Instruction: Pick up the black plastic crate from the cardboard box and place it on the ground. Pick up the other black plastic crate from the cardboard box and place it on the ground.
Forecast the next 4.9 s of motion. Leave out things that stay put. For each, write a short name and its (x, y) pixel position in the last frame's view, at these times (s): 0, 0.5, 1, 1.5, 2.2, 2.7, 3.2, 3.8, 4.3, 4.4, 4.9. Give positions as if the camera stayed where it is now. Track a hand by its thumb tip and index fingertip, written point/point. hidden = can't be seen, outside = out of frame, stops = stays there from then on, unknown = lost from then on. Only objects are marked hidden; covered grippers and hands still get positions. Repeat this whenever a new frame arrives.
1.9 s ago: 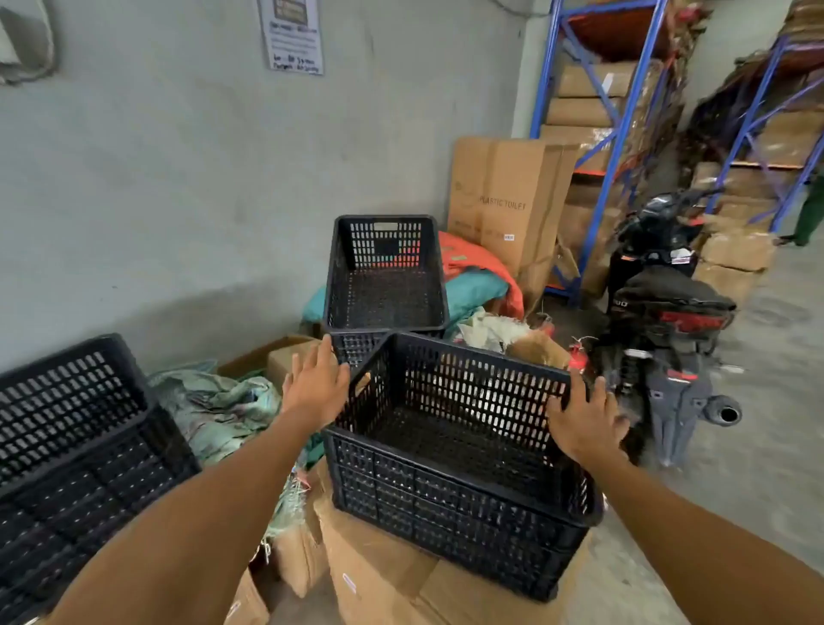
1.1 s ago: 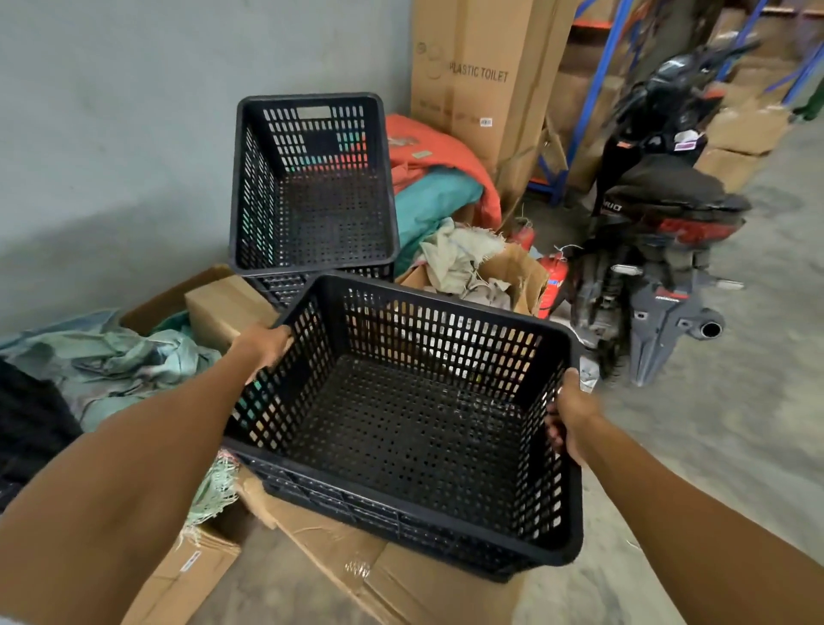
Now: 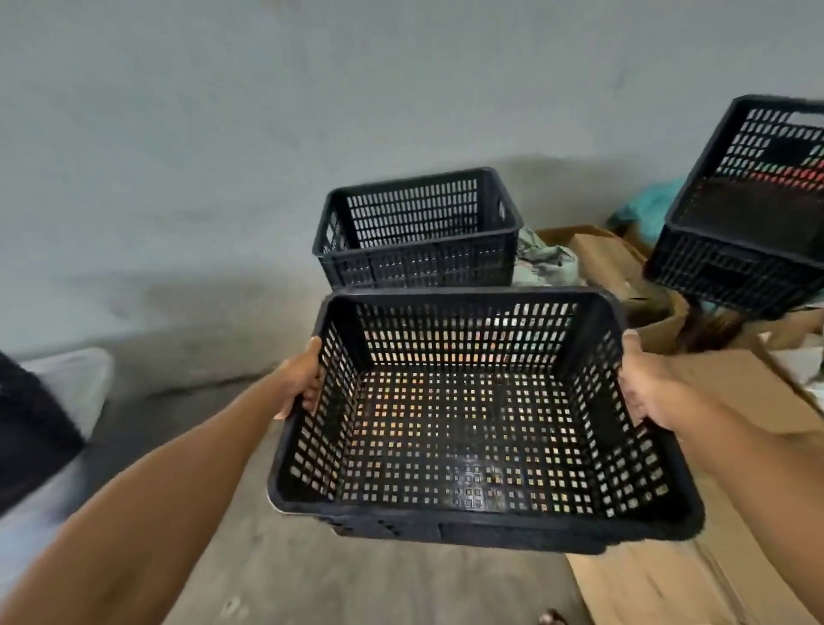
black plastic crate: (474, 419) (332, 453) (322, 484) (326, 506) (245, 428) stops
black plastic crate: (418, 235) (418, 235) (418, 235) (418, 235) (418, 235) (418, 235) (423, 267) (418, 281) (417, 262) (409, 253) (334, 291)
left hand: (319, 336)/(319, 372) (208, 437)/(214, 492) (240, 503)/(250, 527) (253, 524)/(258, 539) (256, 421)/(259, 430) (230, 233)/(246, 251) (312, 194)/(312, 208) (329, 219)/(329, 225) (321, 207)/(322, 217) (304, 194)/(307, 211) (160, 226)/(173, 258)
right hand: (627, 326)/(625, 375) (454, 375)/(454, 424) (416, 446)/(414, 473) (415, 483)/(416, 503) (408, 418)/(424, 419) (434, 249)/(453, 249) (487, 177)/(501, 179) (500, 185)/(500, 206) (501, 173)/(495, 193) (496, 164)/(490, 184) (431, 196)/(426, 227)

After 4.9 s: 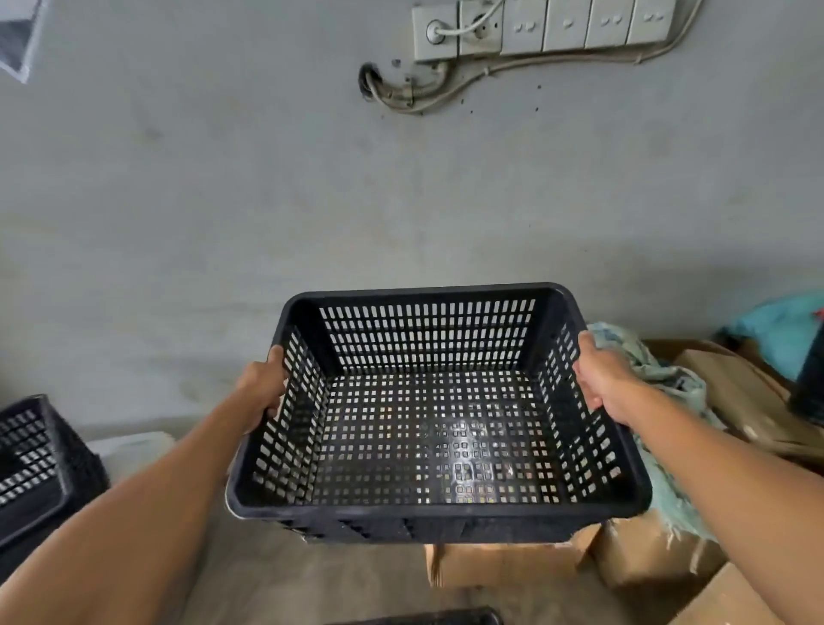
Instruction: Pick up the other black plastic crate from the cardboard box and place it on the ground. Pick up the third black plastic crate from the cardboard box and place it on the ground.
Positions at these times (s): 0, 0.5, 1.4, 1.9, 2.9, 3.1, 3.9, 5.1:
black plastic crate: (435, 412) (391, 603) outside stops
left hand: (279, 343)/(286, 378) (219, 529)/(227, 586) outside outside outside outside outside (607, 447)/(591, 413)
right hand: (584, 332)/(578, 368) (535, 495)/(539, 545) outside outside outside (506, 622)/(523, 589) outside/(529, 619) outside

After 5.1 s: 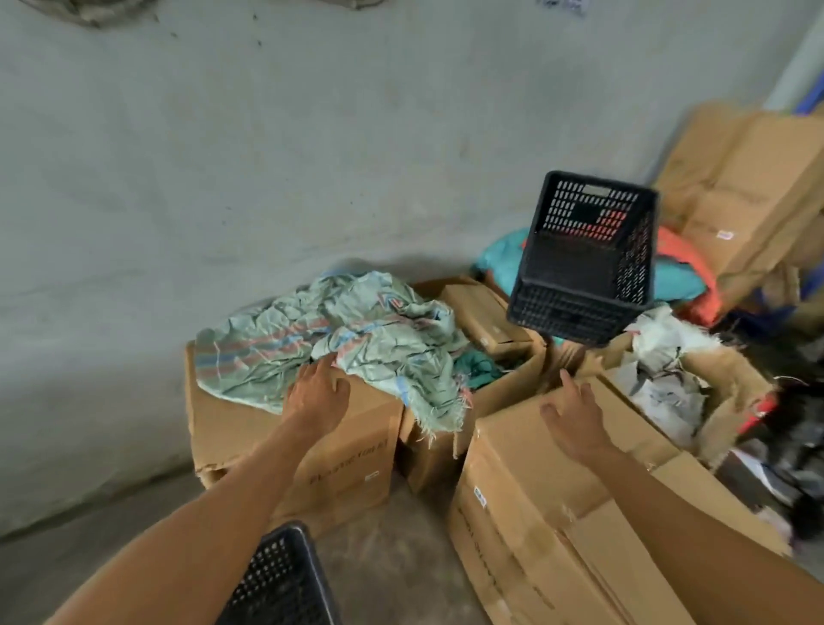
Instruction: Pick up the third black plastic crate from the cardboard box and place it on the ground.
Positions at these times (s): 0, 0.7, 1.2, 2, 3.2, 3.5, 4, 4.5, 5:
black plastic crate: (586, 258) (586, 258) (588, 241) (582, 276) (545, 277) (538, 284) (559, 264) (437, 291) (203, 559)
left hand: (341, 381)/(332, 354) (525, 262)/(510, 249) (532, 254)/(519, 243) (519, 257)/(496, 240) (499, 204)/(489, 226) (472, 211)/(464, 233) (437, 193)/(433, 237) (231, 221)/(244, 282) outside
right hand: (543, 403)/(563, 375) (632, 310)/(658, 301) (583, 284)/(581, 294) (651, 316)/(661, 323) (653, 296)/(642, 314) (660, 284)/(638, 310) (708, 247)/(672, 282) (593, 234)/(564, 282) (390, 405)/(390, 459)

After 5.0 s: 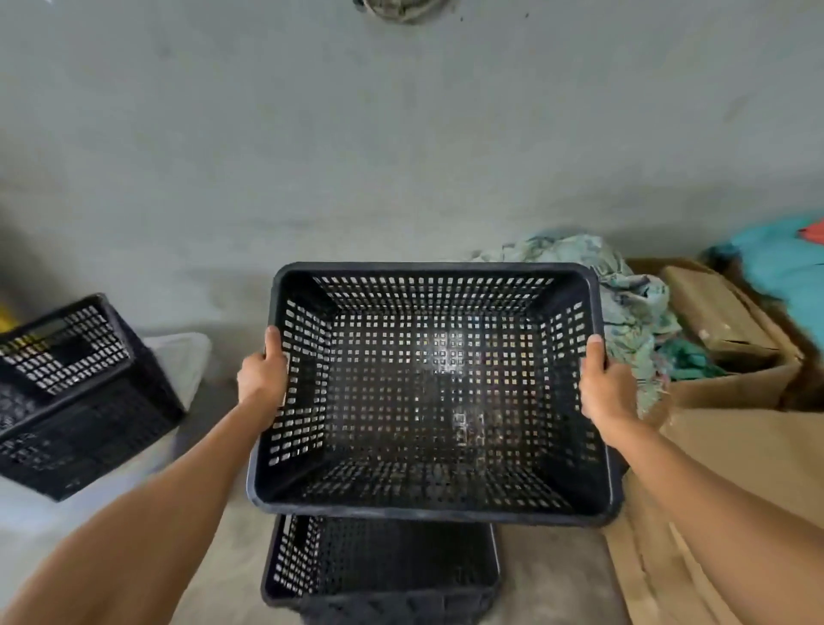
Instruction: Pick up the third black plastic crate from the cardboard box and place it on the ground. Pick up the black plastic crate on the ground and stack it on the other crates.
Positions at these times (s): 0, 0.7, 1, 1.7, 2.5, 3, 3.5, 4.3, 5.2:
black plastic crate: (435, 390) (379, 467) (377, 473) (380, 477) (377, 477) (363, 471) stops
left hand: (268, 325)/(279, 366) (246, 414)/(257, 445) (249, 436)/(253, 448) (250, 437)/(253, 457) (256, 468)/(236, 433) (240, 443)/(220, 408) (252, 482)/(239, 437) outside outside
right hand: (593, 330)/(579, 378) (491, 398)/(490, 428) (490, 422)/(497, 408) (493, 430)/(497, 410) (479, 448)/(500, 412) (464, 387)/(491, 356) (460, 442)/(477, 404) (73, 576)/(74, 519) outside

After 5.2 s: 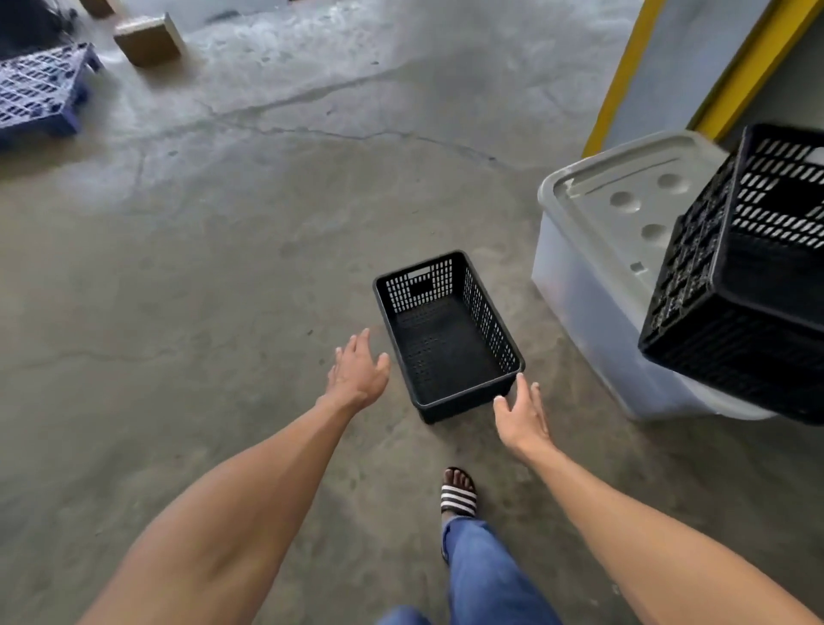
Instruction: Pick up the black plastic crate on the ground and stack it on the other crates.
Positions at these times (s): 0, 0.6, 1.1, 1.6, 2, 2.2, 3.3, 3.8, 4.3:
black plastic crate: (447, 338) (447, 338) (450, 351) (440, 352) (452, 355) (468, 355) outside hidden hidden
left hand: (383, 352)/(363, 330) (402, 273)/(393, 264) (420, 275)/(418, 266) (414, 261)/(408, 267) (410, 243)/(399, 262) (416, 228)/(401, 254) outside/(787, 153) unknown
right hand: (499, 396)/(521, 373) (488, 346)/(509, 355) (478, 374)/(485, 393) (505, 380)/(495, 382) (553, 380)/(542, 387) (616, 383)/(577, 401) unknown

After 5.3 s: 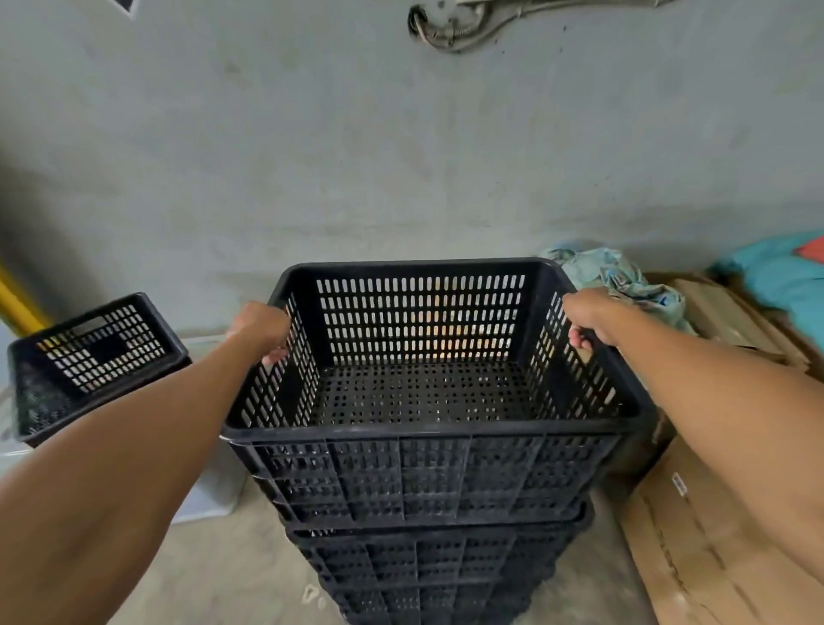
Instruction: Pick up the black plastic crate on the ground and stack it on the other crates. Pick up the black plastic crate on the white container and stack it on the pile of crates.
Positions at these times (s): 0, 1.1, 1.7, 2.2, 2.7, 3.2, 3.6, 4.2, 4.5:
black plastic crate: (97, 367) (97, 367) (97, 367) (97, 367) (97, 367) (97, 367) (97, 367) (162, 387) (172, 403)
left hand: (275, 332)/(279, 345) (316, 342)/(285, 298) (311, 345)/(289, 302) (293, 334)/(276, 302) (87, 352)/(56, 327) outside outside (33, 398)/(17, 385) (43, 370)/(33, 353)
right hand: (572, 307)/(585, 306) (548, 331)/(574, 288) (551, 323)/(582, 280) (489, 305)/(508, 273) (215, 287)/(237, 249) outside/(49, 327) (64, 389)/(112, 375) (148, 387)/(161, 389) (167, 380)/(181, 379)

